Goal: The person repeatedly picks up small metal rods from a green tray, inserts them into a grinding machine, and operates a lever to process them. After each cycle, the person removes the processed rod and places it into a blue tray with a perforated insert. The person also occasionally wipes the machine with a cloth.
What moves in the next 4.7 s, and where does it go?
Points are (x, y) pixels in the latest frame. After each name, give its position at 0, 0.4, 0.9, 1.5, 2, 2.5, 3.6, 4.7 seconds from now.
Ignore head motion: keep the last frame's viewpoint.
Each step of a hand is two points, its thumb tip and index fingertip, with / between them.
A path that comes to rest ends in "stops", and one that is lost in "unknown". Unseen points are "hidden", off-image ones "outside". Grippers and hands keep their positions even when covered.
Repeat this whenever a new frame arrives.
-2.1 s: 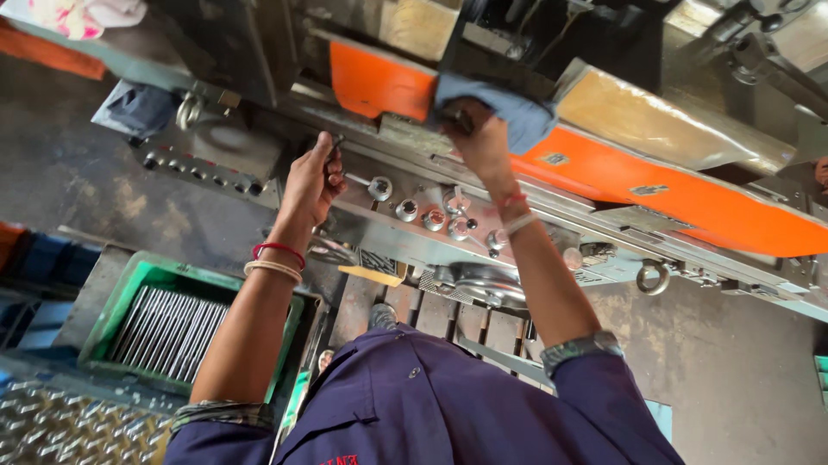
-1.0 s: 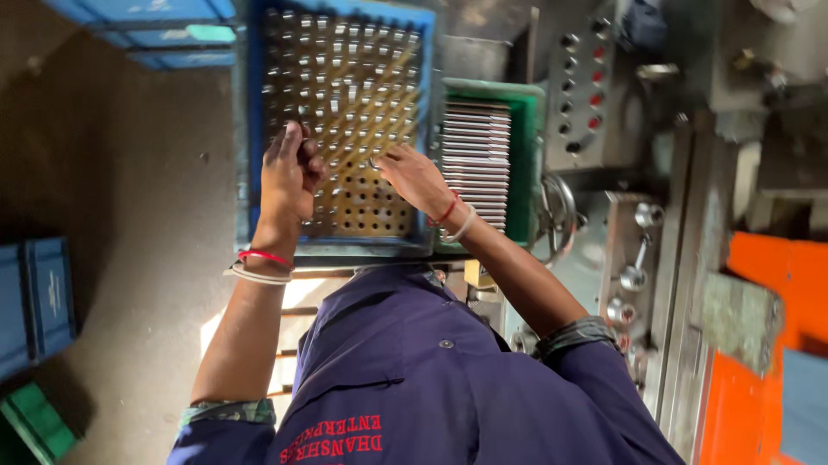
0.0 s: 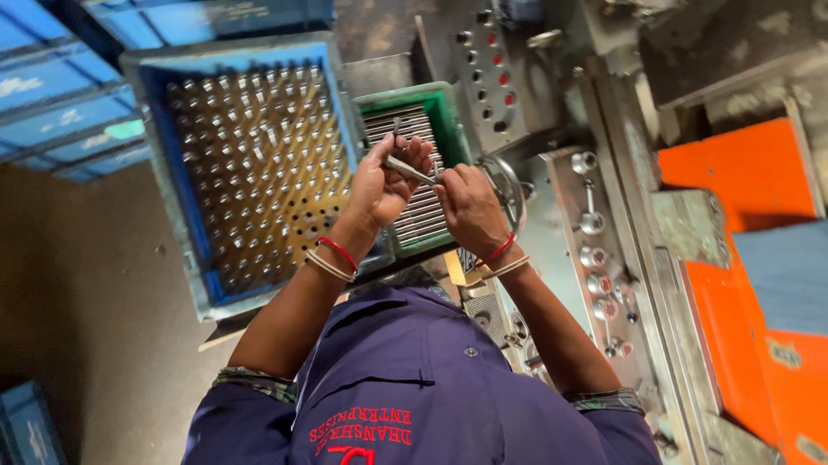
steel rod: (410, 171) (465, 200) (510, 214) (547, 238) (802, 266) (814, 290) outside outside
small metal driving clamp: (389, 158) (447, 181) (482, 185) (536, 205) hidden hidden outside outside
small metal driving clamp: hidden hidden hidden hidden hidden outside hidden (804, 227)
left hand: (386, 138)/(397, 147) (449, 146)/(460, 155) (511, 188)/(493, 209) (569, 212)/(547, 226) outside outside outside outside
right hand: (436, 187)/(441, 182) (466, 215)/(477, 202) (521, 239)/(521, 230) (559, 252)/(554, 287) outside outside unknown

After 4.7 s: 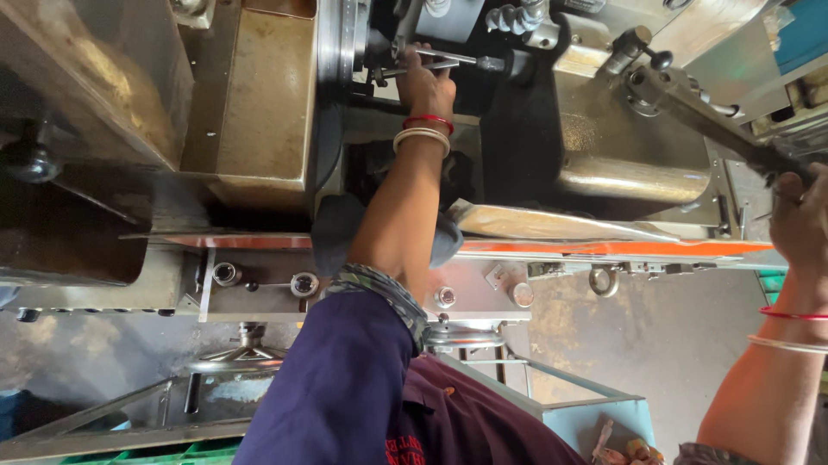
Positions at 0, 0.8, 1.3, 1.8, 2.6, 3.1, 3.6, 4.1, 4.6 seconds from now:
steel rod: (448, 57) (307, 192) hidden hidden hidden hidden hidden hidden hidden
steel rod: (432, 67) (252, 277) outside outside outside outside hidden hidden hidden
small metal driving clamp: (380, 76) (141, 233) outside outside hidden hidden outside outside outside
small hex key: hidden hidden (111, 415) outside outside outside outside outside outside
left hand: (405, 42)/(406, 36) (172, 257)/(157, 214) (22, 446)/(56, 455) outside outside outside outside outside outside
right hand: (789, 178)/(811, 169) (266, 306)/(250, 267) (117, 413)/(139, 418) outside outside outside outside outside outside

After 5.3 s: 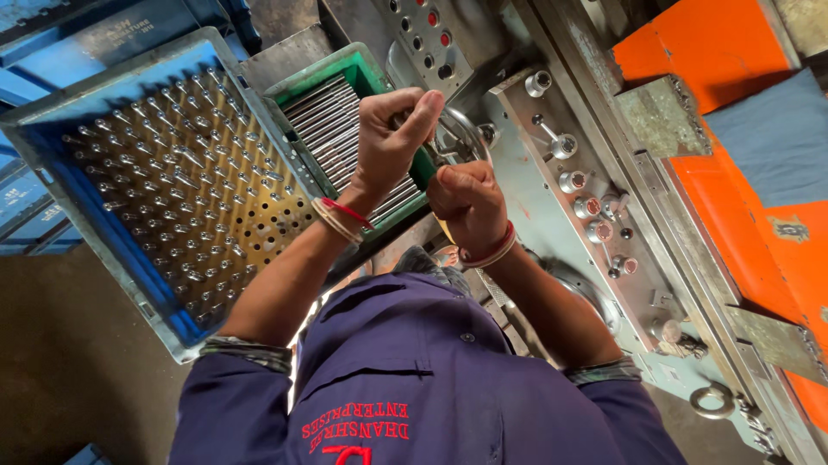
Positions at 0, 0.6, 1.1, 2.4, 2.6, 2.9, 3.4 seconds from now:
steel rod: (427, 146) (348, 185) (715, 43) hidden hidden hidden hidden
small metal driving clamp: (400, 120) (350, 140) hidden hidden hidden hidden hidden
left hand: (436, 100)/(427, 138) (356, 126)/(359, 127) outside outside/(827, 158) outside/(827, 157) outside/(827, 158) outside
right hand: (451, 170)/(470, 204) (520, 281)/(530, 285) outside outside outside outside outside

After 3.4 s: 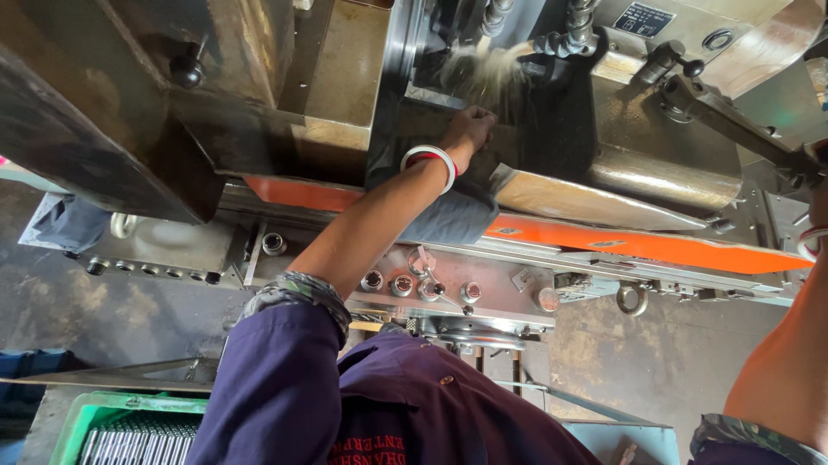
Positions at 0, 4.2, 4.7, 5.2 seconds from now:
steel rod: hidden (491, 64) (481, 69) (504, 85)
steel rod: hidden (469, 67) (497, 57) (491, 52)
small metal driving clamp: hidden (441, 70) (436, 77) (384, 93)
small metal driving clamp: hidden (436, 77) (455, 55) hidden
left hand: (499, 112)/(500, 115) (458, 42)/(458, 38) (458, 43)/(461, 40) (493, 56)/(495, 49)
right hand: (817, 138)/(813, 142) (812, 182)/(811, 201) outside (806, 219)/(791, 200)

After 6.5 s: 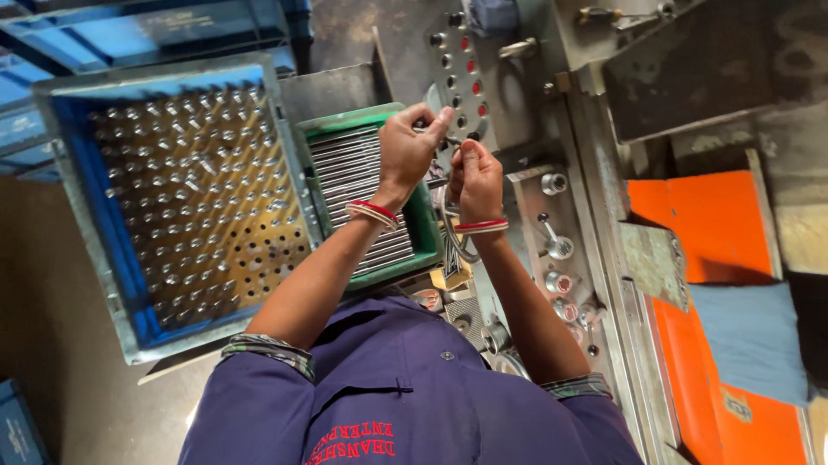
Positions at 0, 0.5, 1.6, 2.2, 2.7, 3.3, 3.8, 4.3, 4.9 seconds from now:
steel rod: (433, 152) (360, 130) hidden hidden hidden hidden hidden hidden hidden
steel rod: hidden hidden (308, 196) (366, 209) (411, 230) (416, 243) (285, 174) (407, 202) (812, 290)
small metal driving clamp: (422, 124) (341, 125) (272, 185) (355, 183) (381, 204) (396, 214) (282, 160) (415, 167) hidden
small hex key: (455, 143) hidden (329, 191) (394, 206) (453, 221) (478, 289) (491, 324) hidden hidden
left hand: (449, 111)/(440, 136) (360, 96)/(365, 124) (274, 179)/(280, 204) (357, 164)/(372, 168) (411, 202)/(404, 223) (432, 213)/(409, 238) (275, 142)/(284, 147) (427, 145)/(429, 148) outside
right hand: (468, 144)/(456, 168) (371, 163)/(368, 159) (331, 212)/(339, 206) (376, 247)/(388, 239) (424, 255)/(426, 245) (428, 278)/(445, 307) (497, 337)/(493, 357) (517, 460)/(522, 464) outside

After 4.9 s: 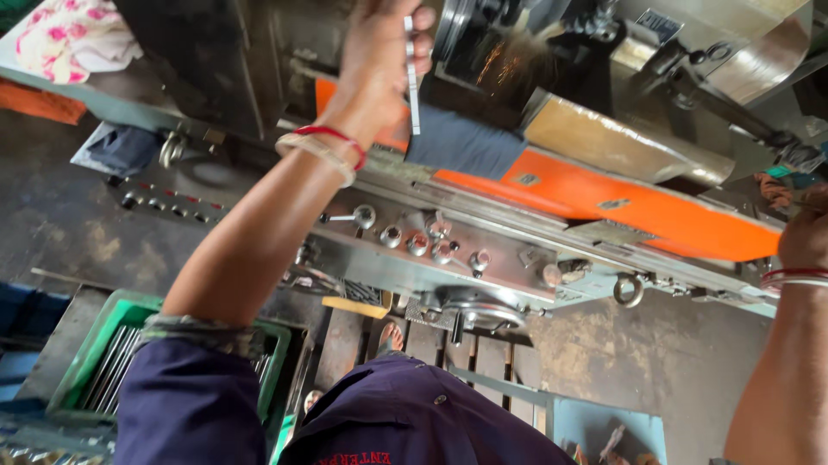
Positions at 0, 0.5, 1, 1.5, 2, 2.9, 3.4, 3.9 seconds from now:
steel rod: (413, 80) (493, 92) hidden hidden hidden hidden hidden (522, 91)
left hand: outside/(411, 5) (514, 26)/(511, 31) (512, 70)/(512, 71) (515, 71)/(515, 73) (516, 70)/(515, 73) (516, 59)/(516, 66) (524, 17)/(529, 30) (516, 16)/(522, 29)
right hand: (790, 196)/(793, 197) (809, 141)/(805, 148) (808, 133)/(800, 133) (791, 136)/(791, 135) (797, 132)/(793, 137) (791, 137)/(789, 138) (803, 157)/(802, 158) unknown

